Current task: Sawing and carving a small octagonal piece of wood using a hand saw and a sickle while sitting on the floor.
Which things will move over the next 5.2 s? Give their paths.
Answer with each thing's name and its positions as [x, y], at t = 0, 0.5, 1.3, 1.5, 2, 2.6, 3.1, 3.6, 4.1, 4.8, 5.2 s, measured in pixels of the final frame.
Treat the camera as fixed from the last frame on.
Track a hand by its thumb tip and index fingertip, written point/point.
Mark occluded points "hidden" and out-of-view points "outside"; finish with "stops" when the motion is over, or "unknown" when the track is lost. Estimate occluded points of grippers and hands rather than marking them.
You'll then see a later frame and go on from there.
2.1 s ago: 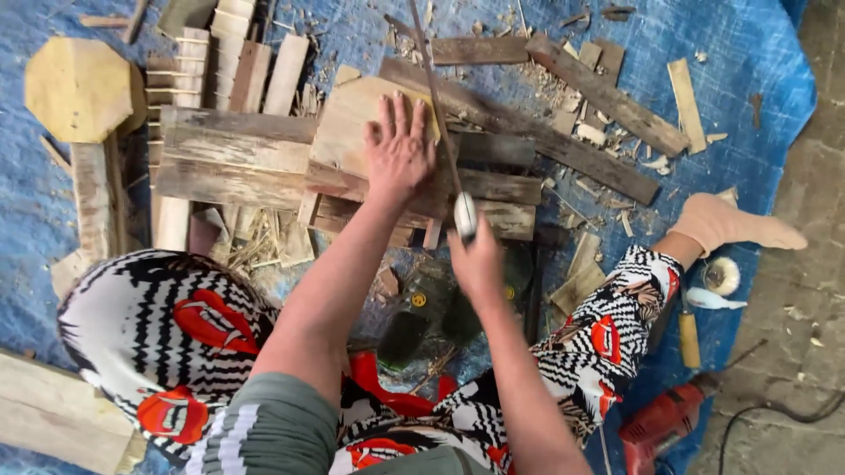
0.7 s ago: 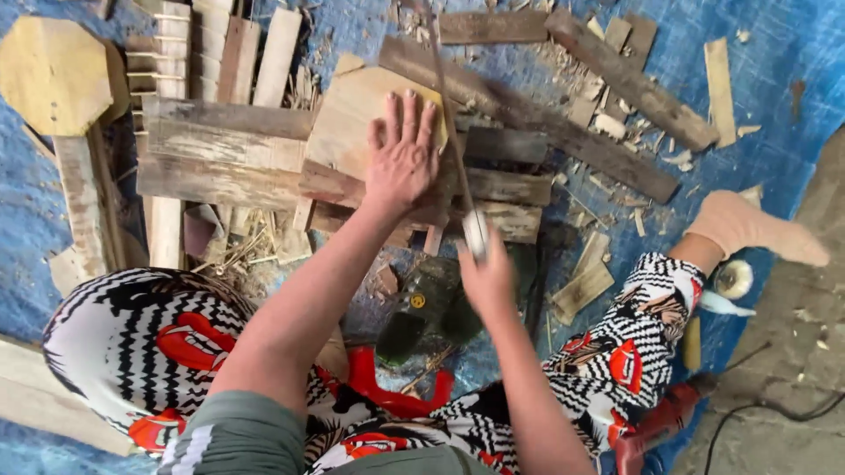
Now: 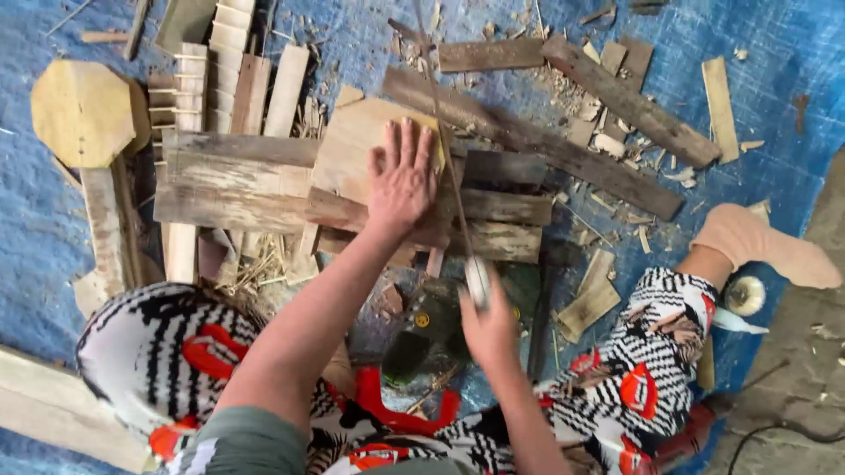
hand saw with black and white handle: [454, 182] [455, 196] [438, 105] [459, 200] [436, 122] [474, 142] [491, 167] [472, 191] [466, 198] [441, 114] [469, 197]
pale wooden board with cut corners: [374, 154] [373, 155] [376, 152] [374, 147] [365, 150] [381, 142] [386, 121] [382, 160] stops
left hand: [433, 169]/[426, 128] [433, 171]/[426, 131] [438, 168]/[428, 128] [435, 167]/[429, 126] [433, 174]/[422, 133] [433, 193]/[409, 149] [428, 176]/[428, 139] [414, 165]/[397, 130] [428, 150]/[405, 113] [437, 152]/[415, 116] [434, 152]/[417, 117]
right hand: [460, 293]/[484, 267] [457, 302]/[484, 281] [449, 213]/[466, 180] [459, 306]/[485, 281] [452, 224]/[463, 218] [470, 264]/[500, 240] [481, 288]/[511, 261] [478, 293]/[503, 263] [482, 300]/[503, 270] [465, 213]/[487, 186] [482, 314]/[512, 291]

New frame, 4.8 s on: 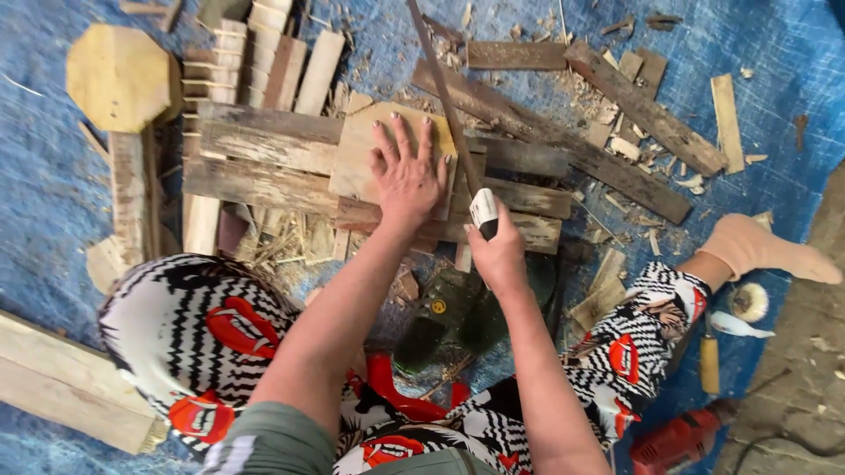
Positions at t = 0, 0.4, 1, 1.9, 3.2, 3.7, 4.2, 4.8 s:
hand saw with black and white handle: [452, 119] [476, 203] [476, 217] [448, 120] [461, 172] [443, 127] [454, 120] [466, 120]
pale wooden board with cut corners: [393, 158] [392, 155] [389, 153] [391, 156] [391, 163] [391, 168] [401, 162] [410, 163]
left hand: [446, 157]/[425, 120] [443, 157]/[427, 121] [442, 154]/[423, 114] [443, 164]/[432, 129] [441, 157]/[430, 125] [442, 171]/[428, 137] [339, 134]/[303, 135] [361, 145]/[348, 150]
right hand: [471, 219]/[494, 193] [485, 320]/[515, 298] [495, 336]/[515, 306] [463, 214]/[484, 188] [470, 275]/[492, 246] [462, 225]/[487, 200] [465, 234]/[487, 206] [452, 241]/[482, 214]

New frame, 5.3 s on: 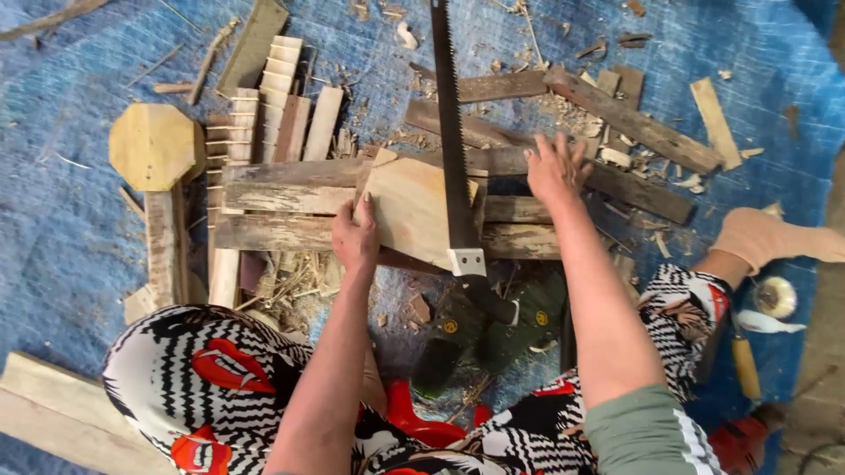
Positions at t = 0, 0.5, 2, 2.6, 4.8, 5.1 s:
hand saw with black and white handle: [454, 165] [454, 165] [454, 224] [472, 173] [635, 219] [635, 219]
pale wooden board with cut corners: [412, 206] [413, 210] [363, 217] [436, 231] [441, 253] [441, 253]
grey weathered wooden plank: [393, 168] [424, 191] stops
left hand: [369, 195]/[356, 204] [373, 191]/[364, 198] [427, 189]/[412, 160] [443, 198]/[430, 168] [355, 7]/[356, 8] [392, 96]/[394, 97]
right hand: [528, 148]/[540, 133] [530, 222]/[534, 214] [467, 335]/[493, 313] [480, 266]/[485, 273] outside outside

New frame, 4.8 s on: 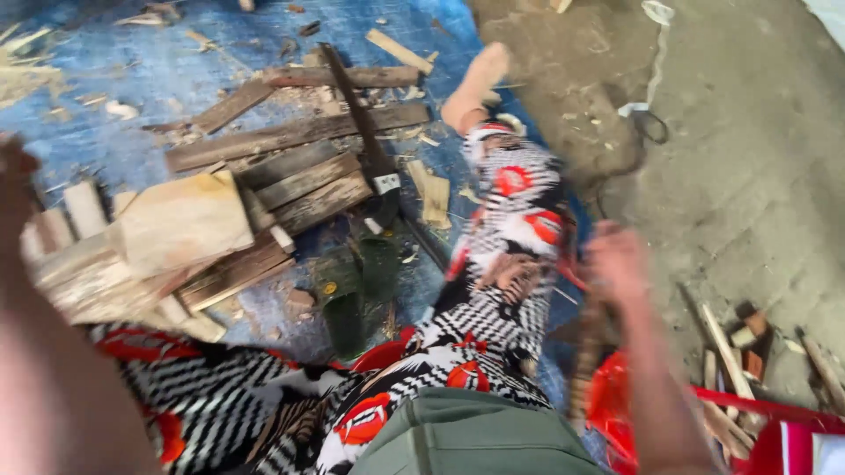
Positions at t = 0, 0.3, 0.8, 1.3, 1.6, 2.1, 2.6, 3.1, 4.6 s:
pale wooden board with cut corners: [182, 224] [182, 224] [182, 224] [182, 224] [191, 257] [201, 262] [206, 266] [171, 243] [201, 263]
sickle with long wooden handle: [594, 310] [655, 278] [376, 264] [372, 256] [374, 272] [370, 266] [346, 270] [349, 264] [299, 262]
left hand: [1, 136]/[7, 137] [27, 158]/[40, 161] [72, 244]/[65, 238] [155, 252]/[135, 243] [173, 263]/[145, 268] [197, 280]/[152, 283] [195, 280]/[150, 287] [171, 258]/[154, 255] [192, 275]/[183, 273]
right hand: [599, 251]/[599, 243] [642, 235]/[619, 190] [375, 281]/[358, 271] [360, 270]/[355, 261] [363, 279]/[361, 273] [361, 276]/[360, 270] [342, 285]/[339, 280] [343, 274]/[338, 268] [290, 262]/[286, 252]

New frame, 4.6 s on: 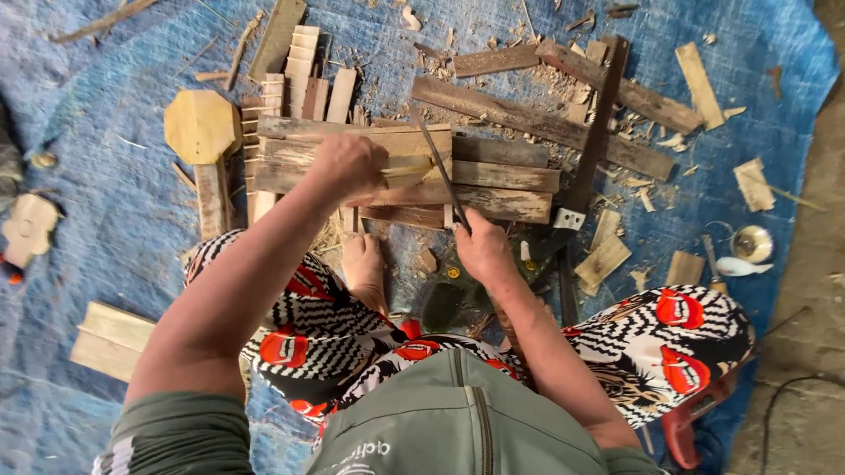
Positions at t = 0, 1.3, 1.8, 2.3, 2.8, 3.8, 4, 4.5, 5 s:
pale wooden board with cut corners: [393, 172] [410, 164] [400, 164] [394, 159] [398, 160] [395, 160] [382, 160] [385, 161] [372, 152]
sickle with long wooden handle: [466, 227] [466, 196] [456, 199] [458, 200] [472, 188] [475, 183] [456, 204] [451, 196] [451, 197]
left hand: [378, 171]/[371, 164] [385, 152]/[384, 161] [383, 153]/[384, 161] [384, 146]/[382, 157] [383, 145]/[381, 158] [382, 142]/[373, 155] [380, 143]/[377, 155] [378, 146]/[372, 159] [371, 144]/[374, 154]
right hand: [461, 223]/[461, 208] [449, 206]/[447, 198] [446, 200]/[450, 201] [448, 202]/[447, 208] [443, 193]/[446, 185] [446, 188]/[448, 182] [440, 194]/[446, 200] [431, 194]/[437, 194] [441, 202]/[440, 206]

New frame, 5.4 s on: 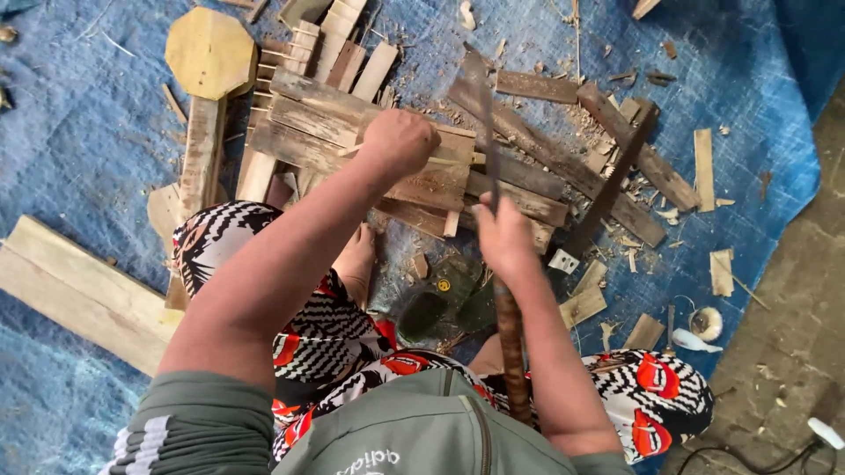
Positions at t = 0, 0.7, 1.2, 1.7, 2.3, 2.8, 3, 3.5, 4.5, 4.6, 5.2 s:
pale wooden board with cut corners: [416, 154] [412, 148] [407, 142] [413, 149] [412, 142] [412, 143] [410, 147] [408, 146] [405, 143] [401, 143] [402, 156]
sickle with long wooden handle: [496, 211] [487, 219] [483, 210] [491, 210] [484, 221] [520, 197] [485, 221] [503, 210] [536, 202] [480, 235] [481, 226]
left hand: [423, 138]/[411, 149] [420, 134]/[418, 143] [427, 133]/[418, 141] [421, 130]/[415, 143] [423, 126]/[416, 136] [418, 121]/[413, 138] [424, 125]/[418, 138] [420, 125]/[413, 137] [411, 119]/[414, 136] [418, 124]/[415, 141] [414, 145]/[413, 139]
right hand: [475, 209]/[478, 206] [468, 210]/[463, 211] [474, 203]/[481, 211] [477, 205]/[477, 201] [461, 205]/[459, 206] [491, 201]/[497, 196] [469, 205]/[474, 208] [484, 197]/[485, 195] [497, 197]/[498, 180] [475, 200]/[477, 193] [471, 207]/[469, 205]

